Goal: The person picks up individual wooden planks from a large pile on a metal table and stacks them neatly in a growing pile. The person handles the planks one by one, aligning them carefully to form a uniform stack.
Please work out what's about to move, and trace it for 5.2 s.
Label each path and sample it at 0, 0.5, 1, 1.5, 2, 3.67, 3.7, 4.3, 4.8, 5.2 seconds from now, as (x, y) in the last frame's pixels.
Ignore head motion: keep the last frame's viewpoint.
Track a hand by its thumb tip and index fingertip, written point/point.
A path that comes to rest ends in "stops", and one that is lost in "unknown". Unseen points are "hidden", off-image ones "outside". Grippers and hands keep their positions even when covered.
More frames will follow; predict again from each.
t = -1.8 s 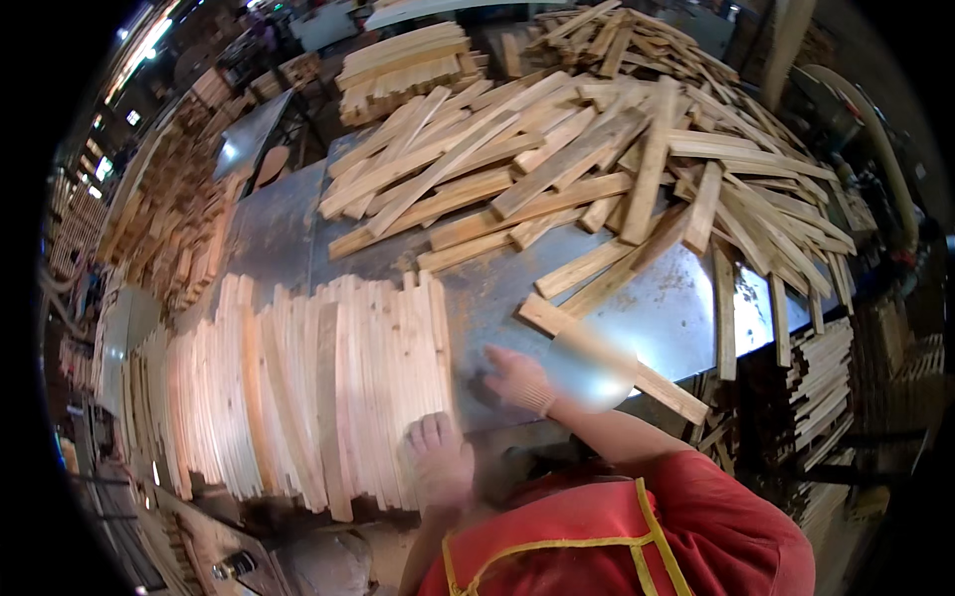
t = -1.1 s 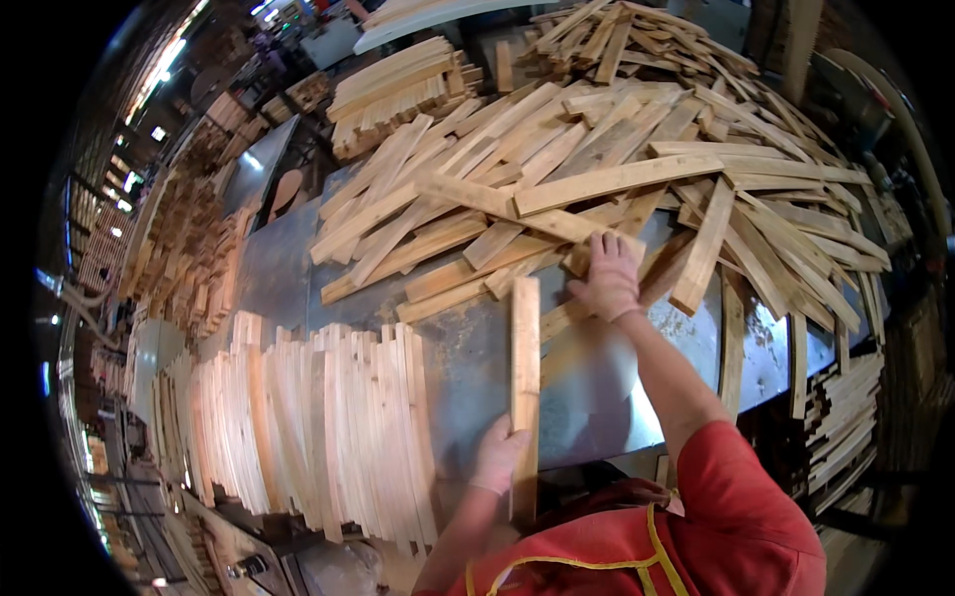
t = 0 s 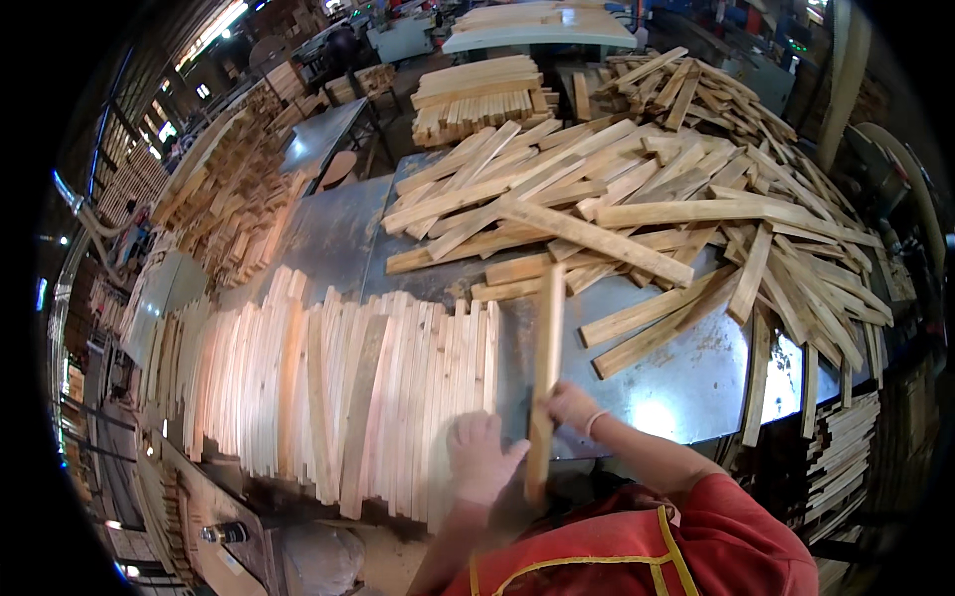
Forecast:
tan wooden plank: (546, 380) (496, 371) (496, 371) hidden hidden hidden hidden hidden hidden hidden
honey wooden plank: (716, 213) (603, 232) (562, 260) (532, 389) (517, 374) hidden hidden hidden hidden hidden
yellowish wooden plank: (649, 310) (649, 310) (649, 310) (649, 310) (649, 310) (613, 354) (611, 358) (526, 375) hidden hidden
brown wooden plank: (667, 328) (667, 328) (667, 328) (667, 328) (667, 328) (646, 372) (641, 374) (541, 381) stops
pale wooden plank: hidden hidden hidden hidden hidden (603, 244) (603, 244) (603, 244) (566, 247) (611, 355)
tan wooden plank: hidden hidden (649, 248) (649, 248) (649, 248) (649, 248) (649, 248) (649, 248) (565, 266) (606, 337)
left hand: (522, 447)/(496, 419) (499, 450)/(485, 419) (501, 443)/(487, 414) (531, 436)/(505, 412) (520, 441)/(498, 411) (532, 466)/(513, 436) (535, 465)/(513, 435) (551, 444)/(529, 407) (548, 447)/(528, 411) (554, 440)/(536, 408)
right hand: (539, 401)/(545, 402) (636, 243)/(639, 204) (627, 322)/(625, 269) (539, 462)/(543, 425) (638, 256)/(634, 264) (597, 353)/(598, 320) (589, 350)/(594, 319) (596, 258)/(603, 217) (637, 304)/(632, 260) (621, 423)/(635, 381)

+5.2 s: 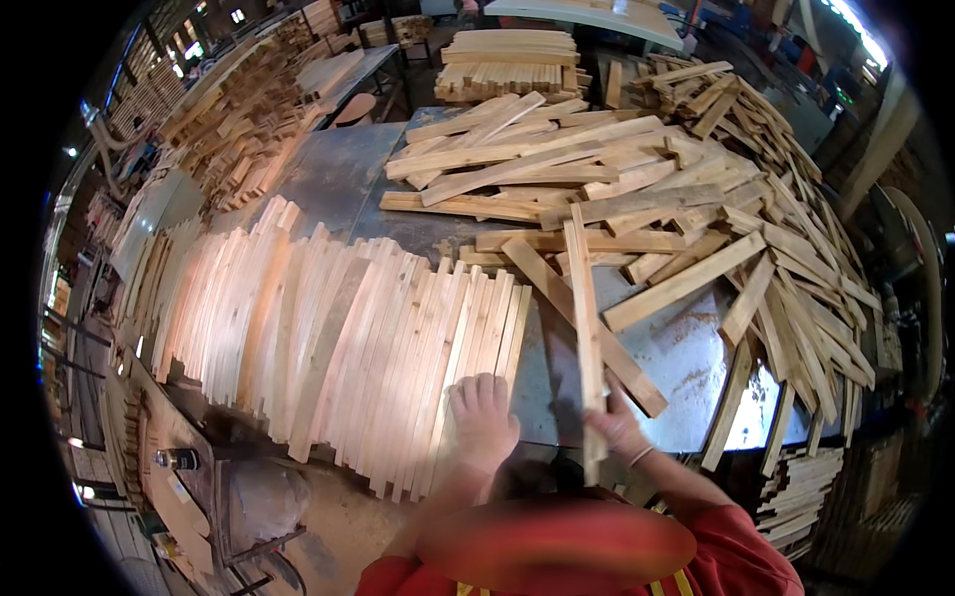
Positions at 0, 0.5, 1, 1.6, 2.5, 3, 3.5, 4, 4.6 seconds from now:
pale wooden plank: (586, 343) (533, 344) (529, 342) hidden hidden hidden hidden hidden hidden
tan wooden plank: (585, 323) (563, 303) (543, 347) (525, 381) hidden hidden hidden hidden hidden
light wooden plank: (683, 282) (683, 282) (683, 282) (628, 333) (512, 374) (514, 362) hidden hidden hidden
greyish wooden plank: (325, 358) (325, 358) (325, 358) (325, 358) (258, 321) hidden hidden hidden hidden
bundle of aligned planks: hidden hidden hidden hidden hidden (493, 386) (504, 386) (475, 300) (321, 325)
left hand: (513, 418)/(500, 382) (528, 418)/(505, 379) (540, 412)/(513, 377) (513, 409)/(488, 378) (268, 378)/(250, 356) (334, 469)/(338, 466) (444, 417)/(415, 416) (419, 353)/(402, 337) (274, 353)/(276, 332)
right hand: (583, 415)/(606, 375) (600, 370)/(613, 331) (549, 440)/(534, 414) (649, 314)/(645, 310) (545, 402)/(585, 368) (538, 405)/(562, 376) (571, 365)/(579, 363) (569, 324)/(569, 315) (377, 344)/(377, 320)

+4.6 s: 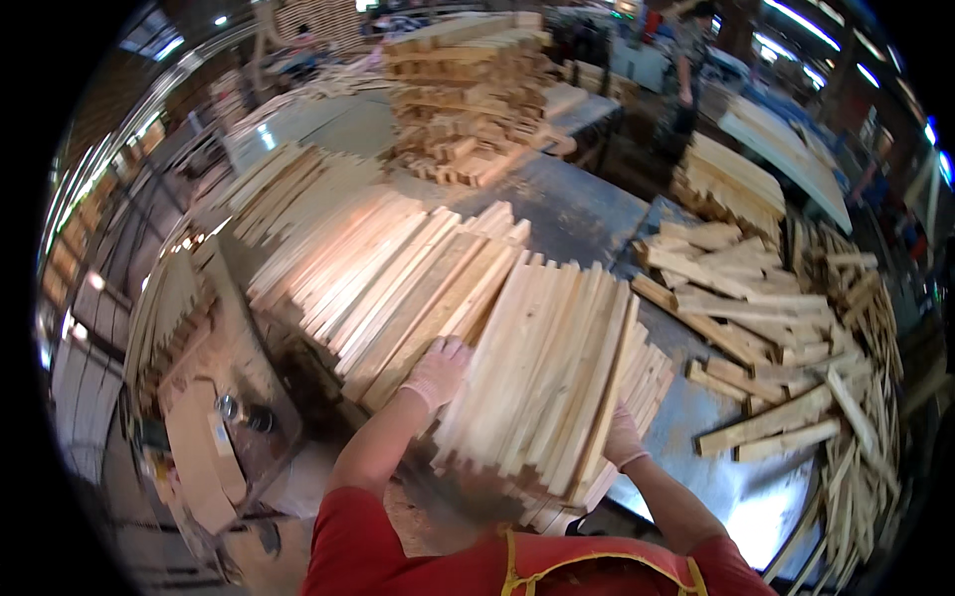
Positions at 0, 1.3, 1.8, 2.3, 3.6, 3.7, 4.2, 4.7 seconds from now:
tan wooden plank: (768, 419) (702, 433) (651, 414) (646, 411) hidden hidden hidden hidden
pale wooden plank: hidden (783, 387) (783, 387) (781, 429) (654, 424) (654, 424) hidden hidden
brown wooden plank: hidden hidden hidden (823, 414) (823, 414) (823, 414) (817, 405) (773, 440)
honey wooden plank: hidden hidden hidden (773, 429) (773, 429) (773, 429) (773, 429) (742, 473)
pair of tan wooden planks: hidden hidden hidden hidden (790, 445) (792, 443) (787, 442) (763, 497)
left hand: (456, 371)/(466, 349) (617, 496)/(624, 473) (608, 501)/(607, 461) (608, 492)/(616, 458) (611, 506)/(615, 469) (633, 499)/(641, 459) (741, 434)/(744, 397) (706, 494)/(700, 492)
right hand: (597, 416)/(601, 392) (730, 458)/(730, 447) (633, 450)/(633, 449) (711, 459)/(724, 443) (712, 458)/(710, 448) (751, 456)/(751, 449) (780, 445)/(774, 440) (742, 492)/(734, 478)

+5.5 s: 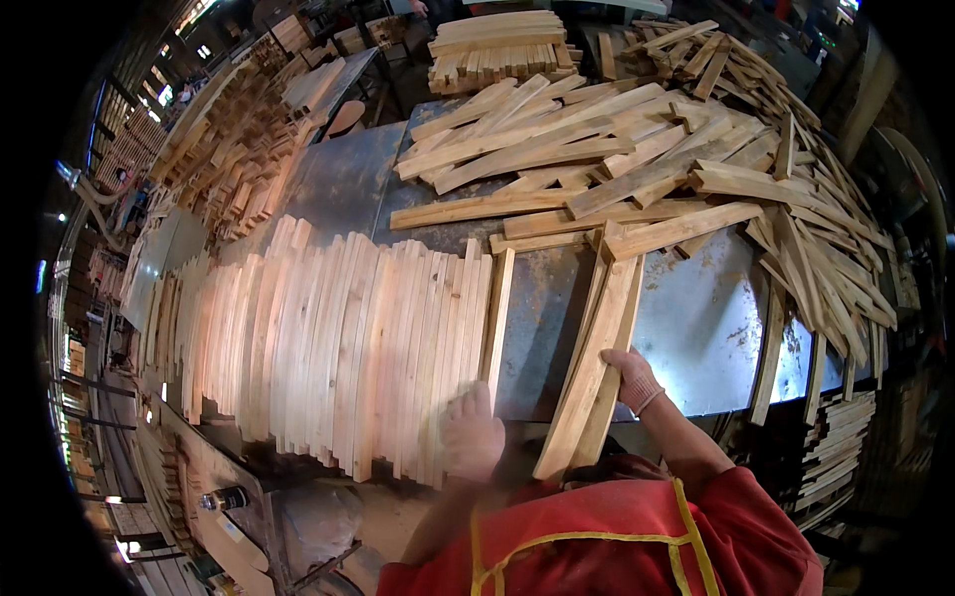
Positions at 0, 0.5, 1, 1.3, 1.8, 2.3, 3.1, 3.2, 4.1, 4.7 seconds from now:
honey wooden plank: (591, 358) (569, 362) (487, 338) (455, 364) (452, 361) (629, 30) hidden hidden hidden hidden
pair of tan wooden planks: (612, 372) (598, 367) (559, 364) (502, 365) (491, 337) hidden hidden hidden hidden hidden
light wooden plank: hidden hidden hidden hidden hidden hidden (643, 267) (613, 254) hidden hidden
pair of pale wooden planks: hidden hidden hidden hidden hidden hidden hidden hidden (686, 235) (677, 327)
dark brown wooden plank: hidden hidden hidden hidden hidden hidden hidden hidden (731, 328) (707, 328)
left hand: (493, 418)/(476, 383) (512, 410)/(497, 385) (501, 413)/(507, 403) (443, 405)/(469, 392) (465, 408)/(480, 380) (563, 377)/(542, 350) (585, 400)/(562, 363) (606, 401)/(575, 359) (613, 282)/(607, 234) (629, 419)/(626, 407)
right hand: (602, 353)/(602, 341) (589, 366)/(574, 348) (554, 364)/(557, 348) (494, 365)/(505, 347) (510, 404)/(506, 400) (649, 170)/(652, 148) (679, 296)/(684, 277) (639, 308)/(641, 295) (733, 321)/(730, 319) (702, 335)/(699, 332)

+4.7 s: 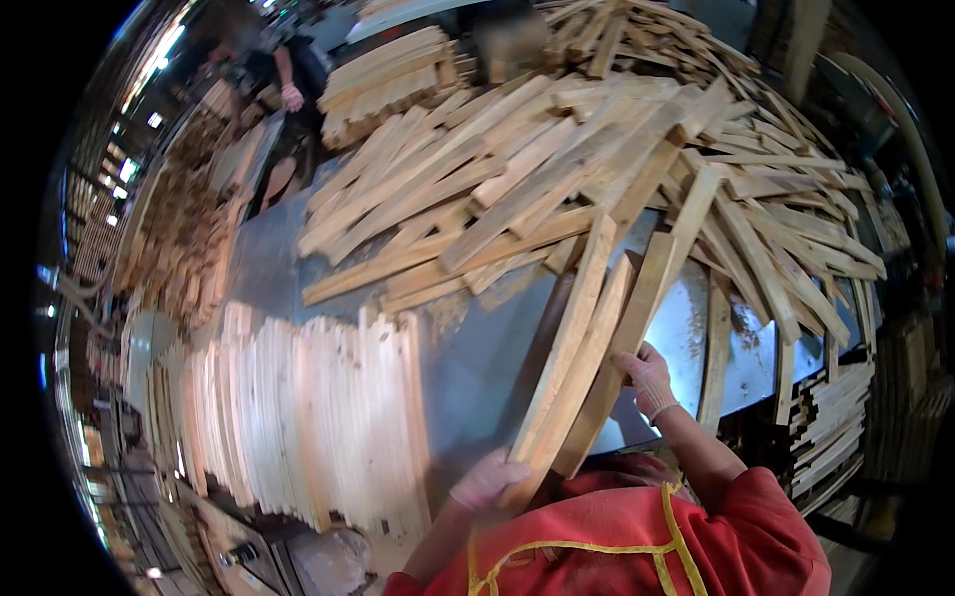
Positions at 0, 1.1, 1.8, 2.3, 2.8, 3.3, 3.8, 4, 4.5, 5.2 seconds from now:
pair of pale wooden planks: (570, 365) (422, 419) hidden hidden hidden hidden hidden hidden hidden hidden
dark brown wooden plank: (616, 355) (439, 436) hidden hidden hidden hidden hidden hidden hidden hidden
yellowish wooden plank: (679, 238) (679, 238) (581, 336) (517, 411) (428, 400) hidden hidden hidden hidden hidden
brown wooden plank: (715, 350) (715, 350) (708, 368) (654, 384) (446, 399) hidden hidden hidden hidden hidden
pale wooden plank: hidden hidden hidden hidden hidden (753, 261) (637, 317) (614, 367) (474, 403) (451, 407)
knotty wooden plank: hidden hidden hidden hidden hidden (718, 252) (623, 295) (608, 322) (608, 322) (521, 389)
tan wooden plank: hidden hidden hidden hidden hidden hidden (662, 313) (662, 313) (662, 313) (648, 340)
left hand: (528, 468)/(539, 448) (296, 509)/(278, 506) (541, 425)/(513, 387) (508, 495)/(503, 473) (471, 487)/(439, 459) (582, 452)/(566, 415) (640, 363)/(631, 355) (601, 415)/(605, 404) (471, 479)/(428, 462) (501, 455)/(485, 441)
right hand: (619, 358)/(618, 352) (531, 341)/(541, 313) (705, 332)/(725, 308) (659, 427)/(667, 388) (464, 452)/(460, 430) (741, 270)/(754, 257) (635, 376)/(636, 353) (605, 417)/(596, 398) (490, 468)/(493, 423) (650, 326)/(647, 319)

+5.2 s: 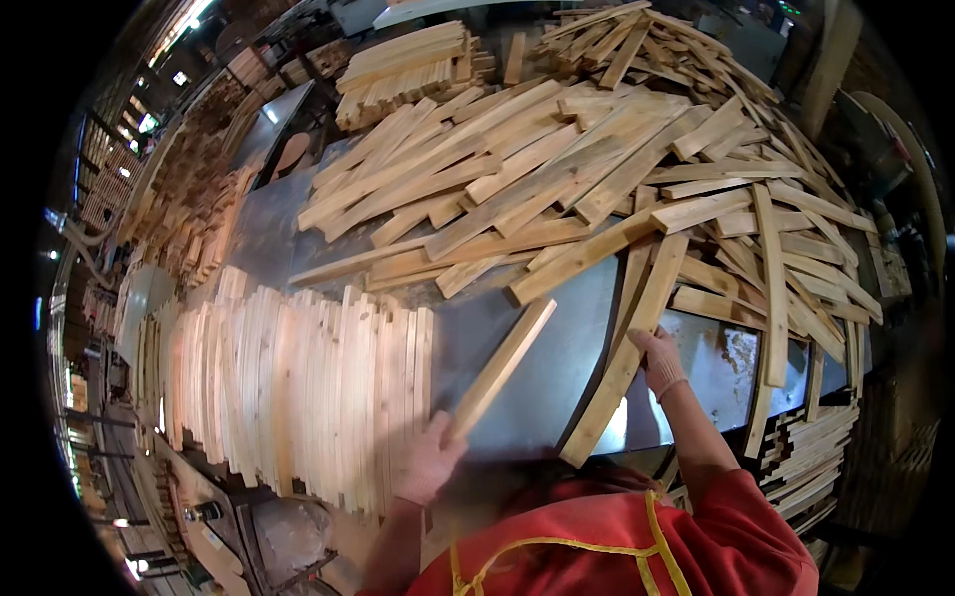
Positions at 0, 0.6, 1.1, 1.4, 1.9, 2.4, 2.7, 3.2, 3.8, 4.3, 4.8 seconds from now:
knotty wooden plank: (492, 380) (441, 377) hidden hidden hidden hidden hidden hidden hidden hidden hidden
tan wooden plank: (627, 350) (455, 377) hidden hidden hidden hidden hidden hidden hidden hidden hidden
golden wooden plank: (586, 255) (586, 255) (576, 258) (427, 334) (234, 399) (244, 398) (244, 398) (244, 398) (244, 398) hidden hidden
small bundle of aligned planks: hidden hidden hidden hidden (442, 389) (437, 414) (457, 395) (440, 360) (341, 402) (328, 402) (313, 381)
left hand: (463, 441)/(451, 426) (461, 452)/(429, 422) (454, 443)/(430, 417) (429, 438)/(396, 407) (259, 449)/(239, 432) (400, 509)/(411, 508) (448, 502)/(440, 493) (418, 403)/(395, 395) (304, 393)/(287, 372) (274, 417)/(268, 391) (393, 419)/(365, 386)
right hand: (630, 336)/(629, 330) (482, 371)/(478, 363) (577, 265)/(568, 267) (442, 405)/(440, 389) (474, 383)/(485, 356) (451, 434)/(456, 406) (485, 405)/(493, 375) (455, 406)/(460, 382) (351, 401)/(351, 354) (338, 424)/(354, 393) (420, 312)/(420, 291)

